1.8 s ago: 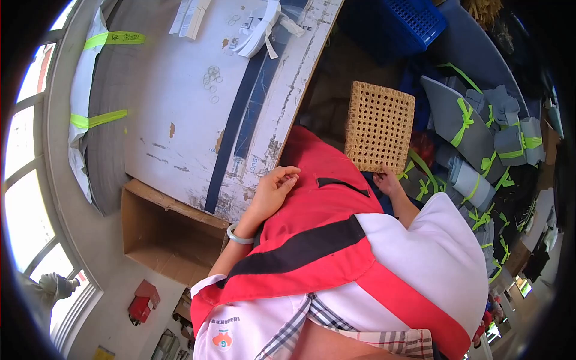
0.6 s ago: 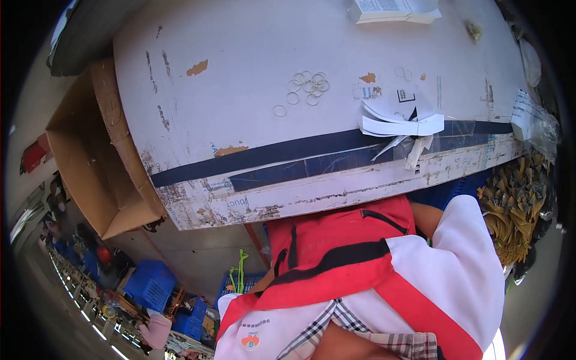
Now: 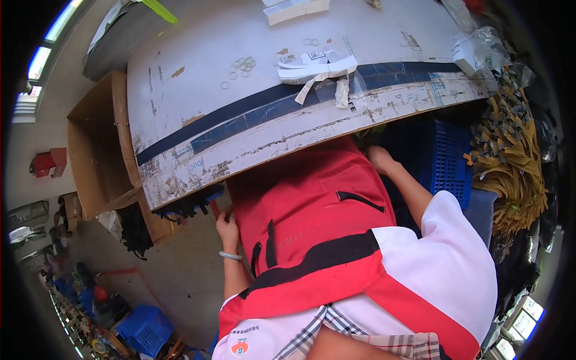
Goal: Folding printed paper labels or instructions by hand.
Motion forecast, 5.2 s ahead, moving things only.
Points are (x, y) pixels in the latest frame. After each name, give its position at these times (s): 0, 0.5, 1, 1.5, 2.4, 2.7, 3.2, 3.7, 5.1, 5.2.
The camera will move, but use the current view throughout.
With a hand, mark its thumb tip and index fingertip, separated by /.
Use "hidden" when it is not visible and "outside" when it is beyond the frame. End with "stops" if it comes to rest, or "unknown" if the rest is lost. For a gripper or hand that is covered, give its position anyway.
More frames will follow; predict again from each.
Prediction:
stack of long white printed labels: (318, 70) (318, 70) (318, 70) (318, 70) (318, 70) (318, 70) (318, 70) (324, 68) (249, 143) (252, 143)
left hand: (233, 213)/(232, 206) (257, 201)/(258, 194) (275, 192)/(276, 187) (283, 190)/(284, 185) (276, 192)/(278, 187) (270, 199)/(272, 194) (272, 186)/(274, 182) (323, 86)/(321, 68) (238, 139)/(241, 132) (242, 140)/(244, 133)
right hand: (360, 157)/(362, 156) (347, 94)/(343, 87) (338, 85)/(332, 80) (288, 145)/(281, 147) (287, 148)/(280, 150) (288, 153)/(282, 151) (363, 90)/(370, 87) (354, 89)/(358, 80) (278, 176)/(284, 177) (285, 176)/(290, 175)

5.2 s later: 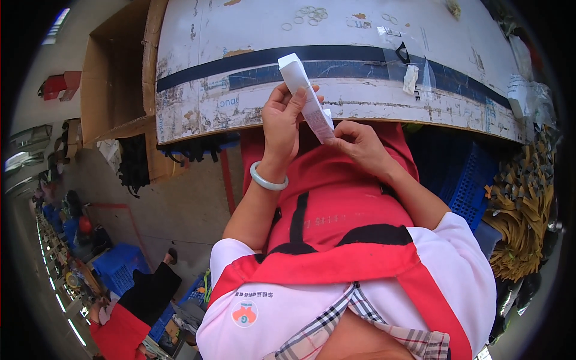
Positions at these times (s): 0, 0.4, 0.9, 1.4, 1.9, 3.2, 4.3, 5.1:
stack of long white printed labels: (305, 95) (330, 116) (319, 106) (311, 124) (312, 123) (322, 128) (322, 130) (324, 124)
thin pale rubber band: hidden (330, 109) (333, 26) (319, 15) hidden hidden hidden hidden
small cluster of rubber bands: (390, 18) (390, 18) (390, 18) (390, 18) (390, 18) (320, 11) (295, 10) (313, 5)
left hand: (299, 88)/(300, 81) (327, 110)/(332, 99) (319, 110)/(323, 98) (314, 123)/(316, 109) (314, 122)/(316, 108) (323, 129)/(324, 114) (325, 132)/(325, 115) (327, 126)/(326, 110)
right hand: (331, 142)/(335, 144) (342, 115)/(343, 108) (339, 25)/(344, 23) (317, 18)/(319, 11) (425, 75)/(431, 77) (321, 8)/(323, 8) (300, 15)/(299, 6) (310, 15)/(318, 1)

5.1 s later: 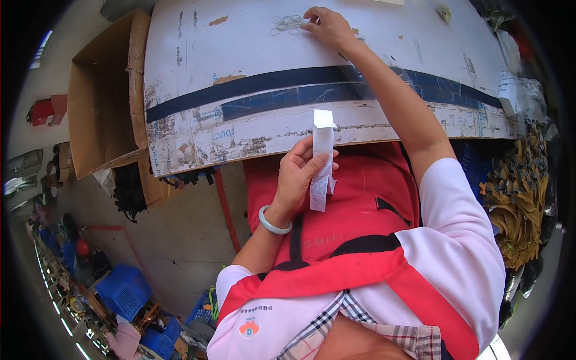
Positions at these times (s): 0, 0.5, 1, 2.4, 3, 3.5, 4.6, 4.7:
stack of long white printed labels: (322, 155) (327, 148) (324, 108) stops
left hand: (325, 156)/(323, 137) (330, 155)/(324, 132) (328, 149)/(336, 151) (376, 163)/(381, 141) (325, 158)/(327, 149) (314, 142)/(309, 125) (328, 161)/(334, 154) (328, 162)/(334, 155)
right hand: (298, 33)/(306, 17) (323, 136)/(319, 84) (312, 75)/(308, 43) (386, 100)/(386, 94) (328, 114)/(327, 106) (329, 124)/(326, 114) (329, 161)/(329, 155) (329, 161)/(329, 156)

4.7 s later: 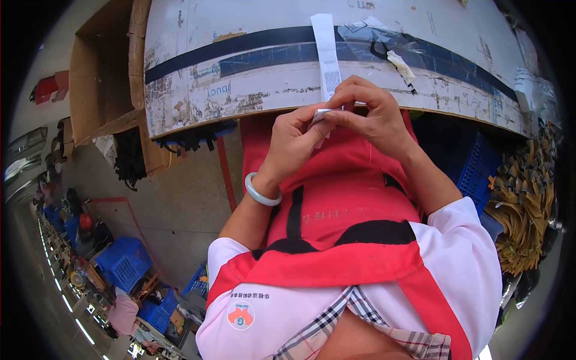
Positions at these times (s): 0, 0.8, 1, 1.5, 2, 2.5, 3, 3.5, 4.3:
bunch of folded white labels: (321, 120) (311, 122) (311, 126) (311, 130) (319, 131) (320, 137) (309, 135) (310, 126) (297, 110)
left hand: (329, 119)/(337, 114) (319, 109)/(331, 109) (315, 110)/(326, 106) (317, 114)/(330, 112) (332, 129)/(339, 133) (330, 125)/(340, 128) (310, 112)/(328, 116) (314, 117)/(330, 122) (315, 106)/(312, 89)
right hand: (330, 116)/(331, 111) (329, 119)/(334, 103) (318, 140)/(324, 126) (331, 136)/(331, 131) (330, 124)/(332, 119) (329, 122)/(330, 118) (320, 150)/(322, 154) (330, 121)/(331, 118) (327, 102)/(322, 90)

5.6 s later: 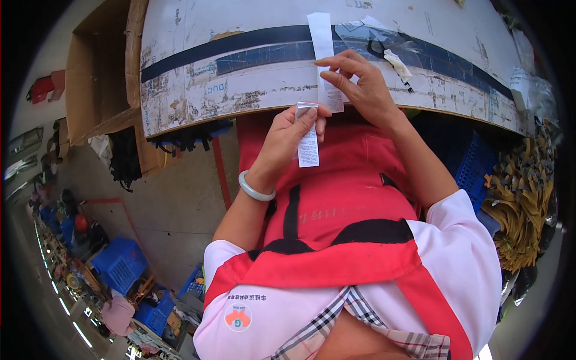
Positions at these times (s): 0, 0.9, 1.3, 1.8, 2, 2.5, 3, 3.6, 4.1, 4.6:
bunch of folded white labels: (307, 133) (296, 117) (312, 134) (292, 105) (291, 102) (291, 108) (314, 135) (290, 102) (287, 102) (290, 108)
left hand: (317, 111)/(329, 116) (315, 114)/(313, 105) (308, 101)/(324, 116) (310, 102)/(314, 102) (313, 98)/(308, 86) (313, 105)/(309, 96) (304, 97)/(323, 114) (306, 95)/(314, 97) (306, 95)/(304, 88) (312, 105)/(309, 97)
right hand: (324, 78)/(321, 70) (327, 107)/(325, 102) (322, 112)/(321, 113) (330, 72)/(324, 64) (325, 91)/(320, 83) (324, 99)/(323, 92) (319, 110)/(318, 111) (327, 71)/(323, 62) (326, 76)/(322, 67) (323, 98)/(321, 92)

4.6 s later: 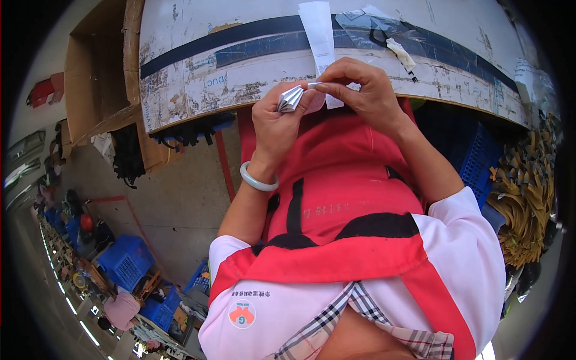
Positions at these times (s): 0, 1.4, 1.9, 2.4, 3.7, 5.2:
bunch of folded white labels: (290, 99) (309, 110) (309, 112) (315, 114) (322, 126) (287, 98)
left hand: (312, 95)/(309, 87) (323, 114)/(326, 116) (323, 115)/(324, 123) (324, 118)/(329, 123) (330, 126)/(339, 132) (307, 96)/(305, 89)
right hand: (323, 88)/(321, 82) (325, 107)/(326, 102) (323, 110)/(326, 104) (326, 115)/(326, 106) (399, 56)/(400, 47) (323, 92)/(320, 85)

